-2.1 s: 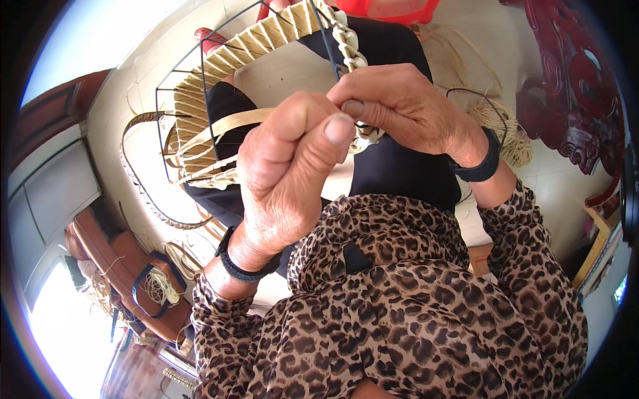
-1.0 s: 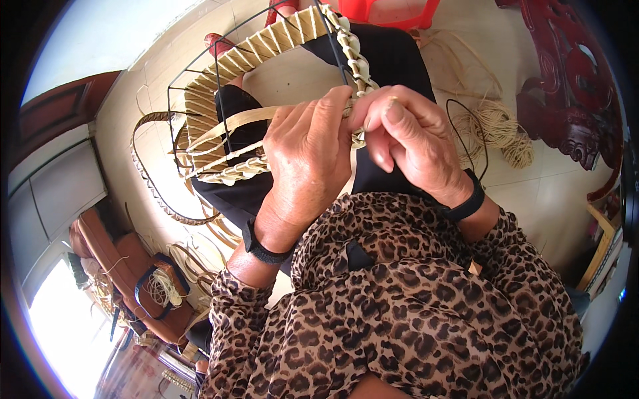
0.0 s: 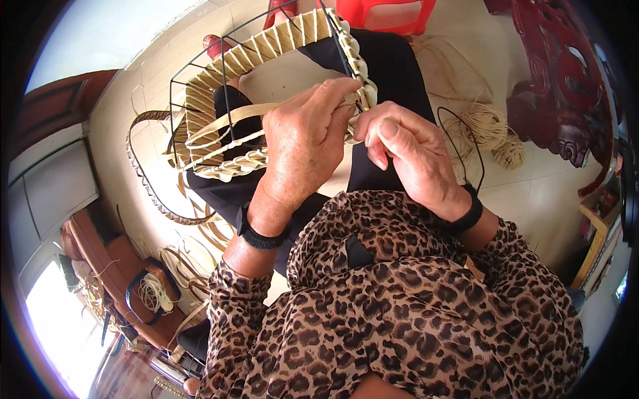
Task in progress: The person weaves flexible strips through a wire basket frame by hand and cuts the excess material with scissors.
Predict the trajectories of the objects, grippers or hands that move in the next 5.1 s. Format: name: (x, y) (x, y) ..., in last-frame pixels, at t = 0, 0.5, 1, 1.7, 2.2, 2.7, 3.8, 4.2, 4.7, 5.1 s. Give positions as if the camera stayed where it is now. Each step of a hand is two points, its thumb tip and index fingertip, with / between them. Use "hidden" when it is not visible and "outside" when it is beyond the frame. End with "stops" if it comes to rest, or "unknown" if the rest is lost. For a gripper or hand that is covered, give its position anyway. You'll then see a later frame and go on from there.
rectangular wire basket frame with woven strips: (272, 98) (266, 98) (269, 97) (269, 96) (266, 98) (256, 107) (256, 116) (259, 111) (273, 98) (280, 98)
left hand: (351, 98)/(360, 75) (358, 103)/(369, 86) (324, 116)/(329, 94) (345, 103)/(342, 97) (345, 98)/(348, 91) (354, 92)/(370, 82) (306, 96)/(298, 69) (181, 145)/(179, 137) (205, 129)/(207, 122) (204, 140)/(203, 133)
right hand: (393, 112)/(380, 134) (357, 122)/(375, 129) (415, 123)/(405, 115) (361, 118)/(373, 133) (363, 127)/(370, 131) (388, 87)/(381, 111) (424, 91)/(407, 104) (375, 59)/(377, 75) (393, 85)/(405, 94) (407, 128)/(411, 137)

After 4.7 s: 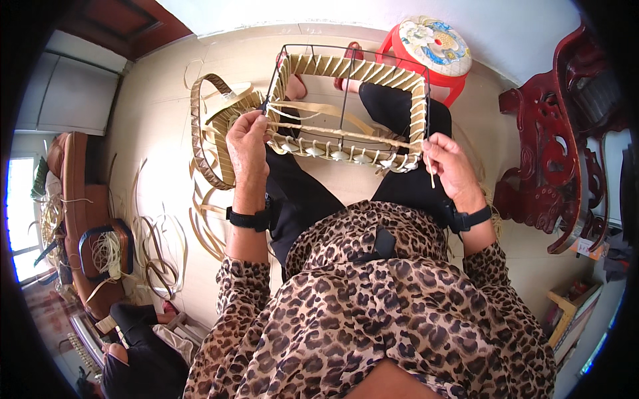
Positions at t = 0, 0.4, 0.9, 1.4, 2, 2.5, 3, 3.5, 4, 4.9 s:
rectangular wire basket frame with woven strips: (347, 108) (360, 108) (339, 122) (329, 119) (342, 121) (351, 123) stops
left hand: (268, 107)/(272, 103) (274, 110)/(275, 106) (250, 88)/(255, 82) (266, 90)/(268, 84) (288, 52)/(292, 47) (301, 145)/(301, 125) (319, 179)/(322, 157) (328, 183)/(328, 160) stops
right hand: (429, 135)/(435, 145) (431, 169)/(430, 179) (399, 204)/(393, 197) (395, 121)/(403, 97) (398, 108)/(391, 118) (401, 108)/(392, 110) (399, 104)/(397, 109) (408, 121)/(398, 119) (407, 124)/(398, 119) (393, 101)/(389, 90)

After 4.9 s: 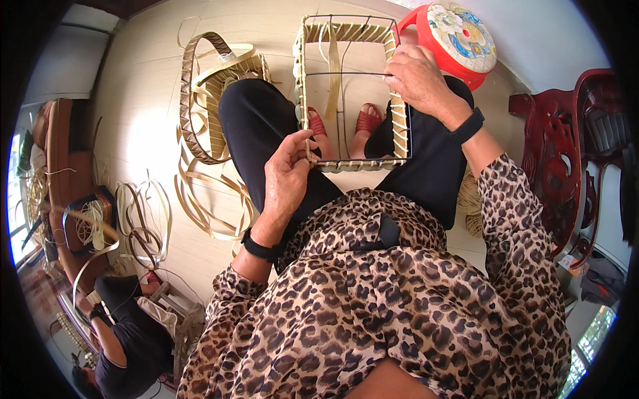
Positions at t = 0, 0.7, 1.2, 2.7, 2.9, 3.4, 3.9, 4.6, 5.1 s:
rectangular wire basket frame with woven strips: (351, 92) (342, 67) (351, 92) (347, 105) (348, 97) (352, 92) (356, 85) (372, 104) (372, 104)
bundle of flat tan weaving strips: hidden hidden hidden hidden hidden (481, 122) (481, 122) (485, 136) (594, 183)
left hand: (314, 152)/(319, 125) (304, 113)/(284, 90) (291, 129)/(287, 111) (278, 147)/(269, 124) (289, 147)/(277, 111) (307, 138)/(319, 127) (284, 135)/(288, 125) (285, 95)/(294, 87) (378, 76)/(397, 71)
right hand: (397, 73)/(395, 61) (375, 50)/(379, 61) (365, 109)/(371, 99) (345, 146)/(360, 127) (341, 140)/(354, 129) (512, 134)/(505, 119) (430, 138)/(432, 144) (458, 151)/(457, 144) (534, 184)/(533, 177)

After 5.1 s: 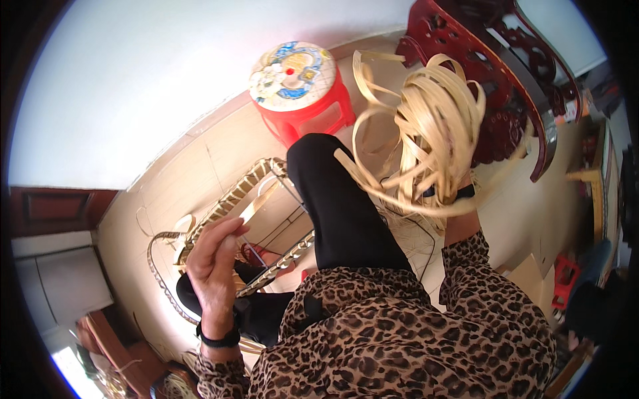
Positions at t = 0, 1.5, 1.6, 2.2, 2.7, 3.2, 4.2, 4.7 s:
bundle of flat tan weaving strips: (434, 130) (190, 242) (193, 253) (215, 275) (204, 302) (218, 289) (261, 262) (403, 181)
short flat tan strip: hidden (395, 155) (395, 155) (395, 155) (394, 181) (465, 171) hidden hidden
left hand: (237, 229)/(245, 213) (165, 229)/(165, 221) (166, 240)/(172, 234) (196, 251)/(204, 249) (191, 264)/(201, 261) (189, 258)/(198, 256) (268, 246)/(258, 244) (295, 238)/(293, 228)
right hand: (452, 141)/(443, 139) (406, 103)/(390, 98) (433, 113)/(424, 111) (388, 175)/(387, 176) (389, 189)/(390, 183) (475, 162)/(470, 159) (305, 287)/(297, 271) (455, 128)/(448, 119)

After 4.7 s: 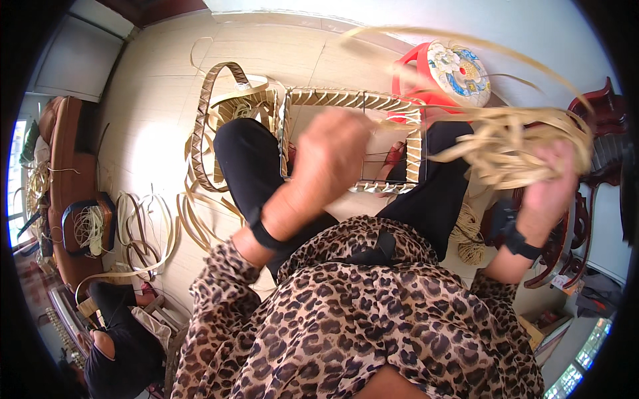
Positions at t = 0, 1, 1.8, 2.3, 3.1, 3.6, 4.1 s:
bundle of flat tan weaving strips: (519, 145) (452, 153) (387, 136) (361, 138) (400, 136) (453, 103) (395, 129)
left hand: (367, 132)/(378, 117) (346, 92)/(346, 84) (356, 136)/(351, 130) (351, 143)/(353, 124) (349, 155)/(350, 156) (335, 181)/(341, 177) (379, 158)/(376, 145)
right hand: (558, 144)/(554, 134) (448, 155)/(441, 156) (402, 174)/(393, 145) (392, 150)/(389, 129) (410, 151)/(395, 147) (452, 116)/(464, 107) (398, 162)/(396, 130)

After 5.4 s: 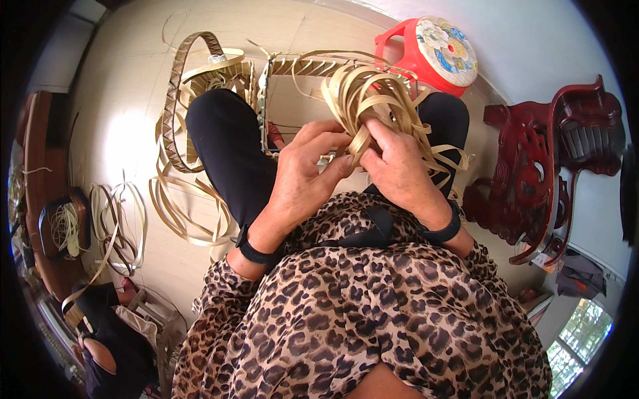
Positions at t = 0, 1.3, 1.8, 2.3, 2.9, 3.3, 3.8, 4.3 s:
bundle of flat tan weaving strips: (374, 110) (377, 120) (444, 93) (393, 118) (360, 119) (400, 91) (506, 86) (508, 89)
left hand: (357, 154)/(356, 134) (329, 144)/(324, 135) (183, 201)/(184, 103) (353, 148)/(370, 157) (359, 142)/(363, 154) (343, 184)/(337, 178) (259, 195)/(266, 207) (240, 148)/(245, 130)
right hand: (372, 136)/(365, 114) (386, 146)/(375, 134) (434, 112)/(438, 98) (417, 125)/(398, 125) (381, 138)/(367, 105) (406, 118)/(414, 89) (491, 93)/(498, 82) (495, 101)/(491, 109)

